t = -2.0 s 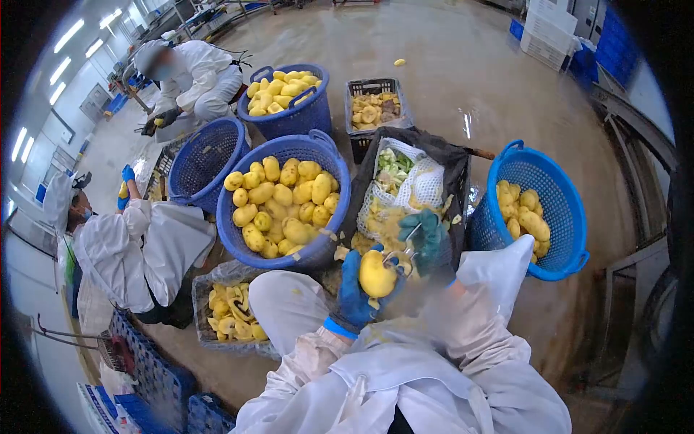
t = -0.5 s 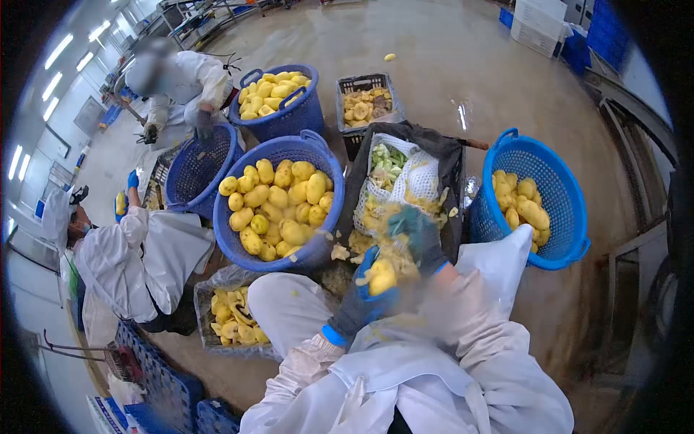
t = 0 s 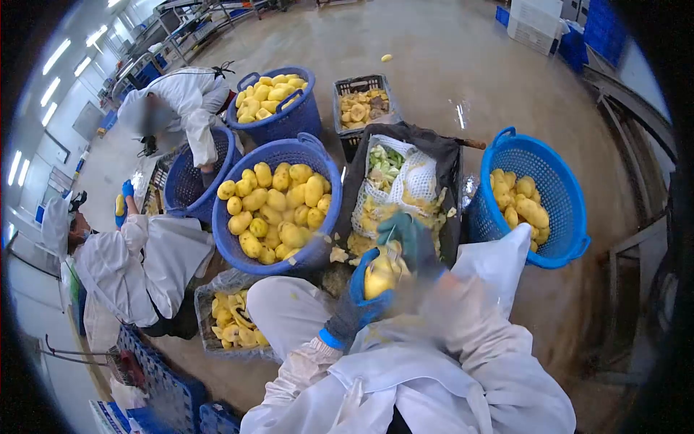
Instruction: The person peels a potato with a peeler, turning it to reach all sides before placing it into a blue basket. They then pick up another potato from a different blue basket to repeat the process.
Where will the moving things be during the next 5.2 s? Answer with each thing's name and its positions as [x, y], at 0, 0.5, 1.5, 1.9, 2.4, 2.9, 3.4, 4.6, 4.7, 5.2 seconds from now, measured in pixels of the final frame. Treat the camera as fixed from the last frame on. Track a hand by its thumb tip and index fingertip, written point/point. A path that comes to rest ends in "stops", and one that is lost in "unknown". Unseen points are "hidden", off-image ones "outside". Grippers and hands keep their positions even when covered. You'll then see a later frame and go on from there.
metal Y-shaped peeler: [390, 250] [385, 268] [410, 223] [411, 226] [394, 248] [398, 249] [408, 236] [391, 266] [415, 223] [388, 274]
left hand: [391, 294]/[374, 255] [364, 285]/[377, 260] [346, 265]/[369, 252] [357, 263]/[371, 255] [358, 260]/[373, 252] [365, 261]/[381, 255] [380, 276]/[381, 256] [362, 261]/[383, 255] stops
right hand: [403, 222]/[397, 221] [398, 225]/[391, 225] [434, 210]/[423, 210] [423, 214]/[411, 215] [417, 217]/[402, 221] [427, 211]/[416, 216] [422, 212]/[411, 215] [412, 225]/[400, 229] [427, 215]/[413, 218] [411, 231]/[391, 236]

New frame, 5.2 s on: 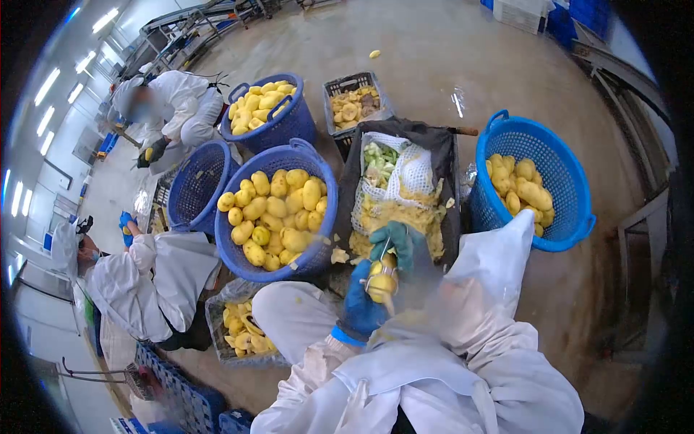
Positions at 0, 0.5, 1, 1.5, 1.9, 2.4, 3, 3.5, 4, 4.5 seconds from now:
metal Y-shaped peeler: [383, 272] [409, 215] [400, 238] [406, 243] [403, 244] [410, 224] [394, 254] [387, 262] [408, 217] [382, 269]
left hand: [359, 266]/[380, 258] [370, 277]/[379, 262] [392, 291]/[378, 258] [392, 296]/[363, 252] [392, 295]/[362, 249] [385, 291]/[372, 251] [356, 265]/[375, 254] [359, 262]/[376, 254] [361, 268]/[383, 259] [357, 268]/[378, 259]
right hand: [402, 227]/[384, 234] [424, 205]/[412, 208] [417, 210]/[407, 216] [420, 206]/[402, 218] [414, 207]/[398, 216] [417, 211]/[408, 208] [416, 218]/[397, 223] [418, 221]/[406, 225] [421, 206]/[407, 211] [408, 222]/[393, 227]

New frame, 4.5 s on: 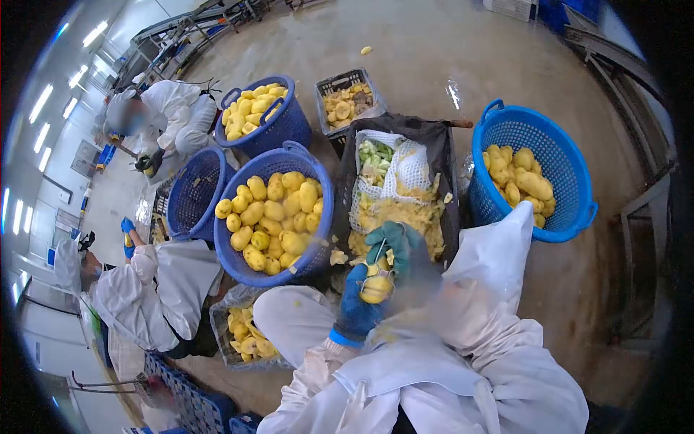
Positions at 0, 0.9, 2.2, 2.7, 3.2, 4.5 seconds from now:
metal Y-shaped peeler: [378, 271] [402, 217] [403, 181] [416, 190] [408, 190] [352, 232]
small oval yellow potato: [376, 282] [371, 273] [357, 265] [264, 152] hidden hidden
left hand: [353, 271]/[375, 261] [355, 271]/[371, 257] [345, 256]/[359, 245] [274, 150]/[265, 147] [251, 182]/[256, 180] [358, 262]/[347, 234]
right hand: [402, 222]/[387, 228] [419, 199]/[400, 207] [413, 157]/[405, 162] [423, 146]/[419, 157] [407, 149]/[402, 164] [360, 186]/[351, 195]

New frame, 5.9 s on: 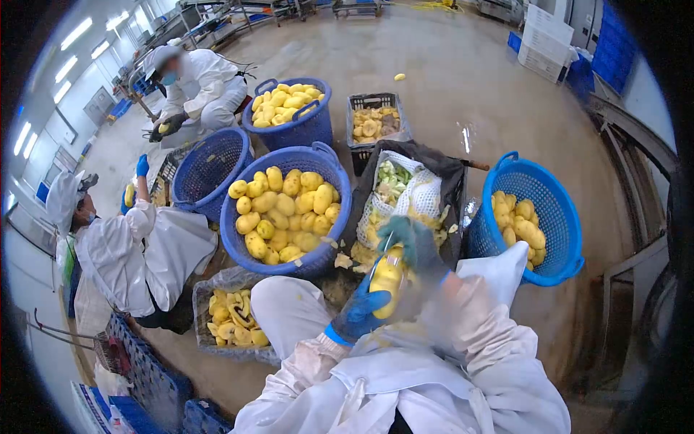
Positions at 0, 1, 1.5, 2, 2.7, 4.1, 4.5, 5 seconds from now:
metal Y-shaped peeler: [388, 264] [399, 244] [426, 225] [420, 223] [407, 236] [419, 231] [401, 248] [427, 214]
large long yellow potato: [386, 283] [385, 273] [384, 280] [383, 279] [379, 274] [376, 268] [382, 272] [387, 278]
left hand: [384, 293]/[392, 265] [394, 291]/[379, 254] [376, 277]/[390, 261] [370, 271]/[390, 261] [367, 266]/[388, 255] [361, 258]/[380, 251] [366, 260]/[385, 254] [375, 266]/[393, 261]
right hand: [409, 216]/[397, 220] [425, 211]/[411, 214] [439, 207]/[423, 211] [437, 209]/[418, 213] [432, 213]/[418, 217] [428, 223]/[411, 223] [429, 216]/[413, 221] [433, 205]/[424, 207]

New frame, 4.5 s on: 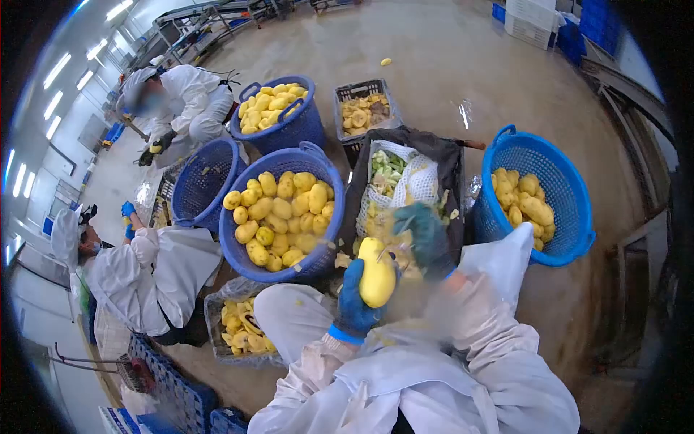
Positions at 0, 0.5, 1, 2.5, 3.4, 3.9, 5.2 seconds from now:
metal Y-shaped peeler: [394, 246] [420, 205] [420, 208] [387, 264] [381, 275] [411, 221] [387, 252]
large long yellow potato: [376, 273] [381, 279] [383, 286] [381, 285] [372, 279] [373, 278] [377, 284]
left hand: [358, 263]/[378, 254] [367, 269]/[387, 260] [384, 285]/[385, 262] [365, 271]/[383, 257] [354, 269]/[377, 259] [389, 281]/[380, 256] [366, 275]/[383, 260]
right hand: [420, 209]/[404, 216] [426, 195]/[416, 198] [430, 195]/[418, 199] [409, 217]/[396, 218] [405, 226]/[390, 231] [424, 209]/[405, 212] [411, 212]/[398, 217]

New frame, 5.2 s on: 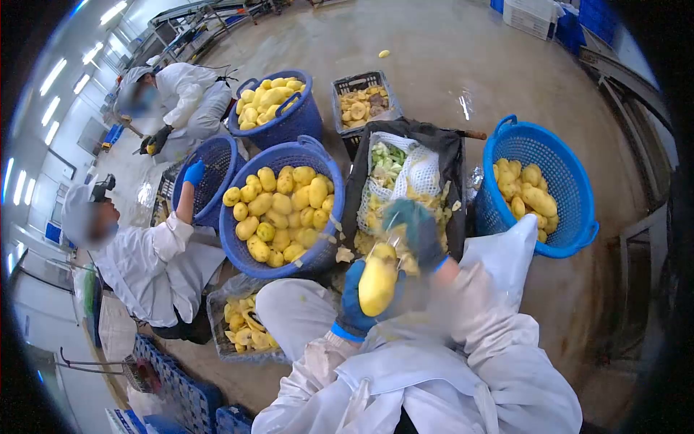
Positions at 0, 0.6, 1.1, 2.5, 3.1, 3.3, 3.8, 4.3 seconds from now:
metal Y-shaped peeler: [388, 246] [391, 260] [431, 212] [435, 207] [390, 265] [417, 218] [421, 210] [419, 206]
left hand: [366, 271]/[384, 255] [360, 271]/[385, 258] [362, 276]/[383, 259] [361, 269]/[385, 256] [384, 283]/[378, 256] [365, 269]/[376, 253] [371, 265]/[383, 251] [370, 265]/[384, 254]
right hand: [411, 205]/[399, 210] [418, 212]/[406, 210] [440, 193]/[428, 196] [444, 194]/[432, 192] [418, 216]/[401, 216] [424, 206]/[416, 202] [425, 203]/[413, 205] [427, 197]/[416, 199]

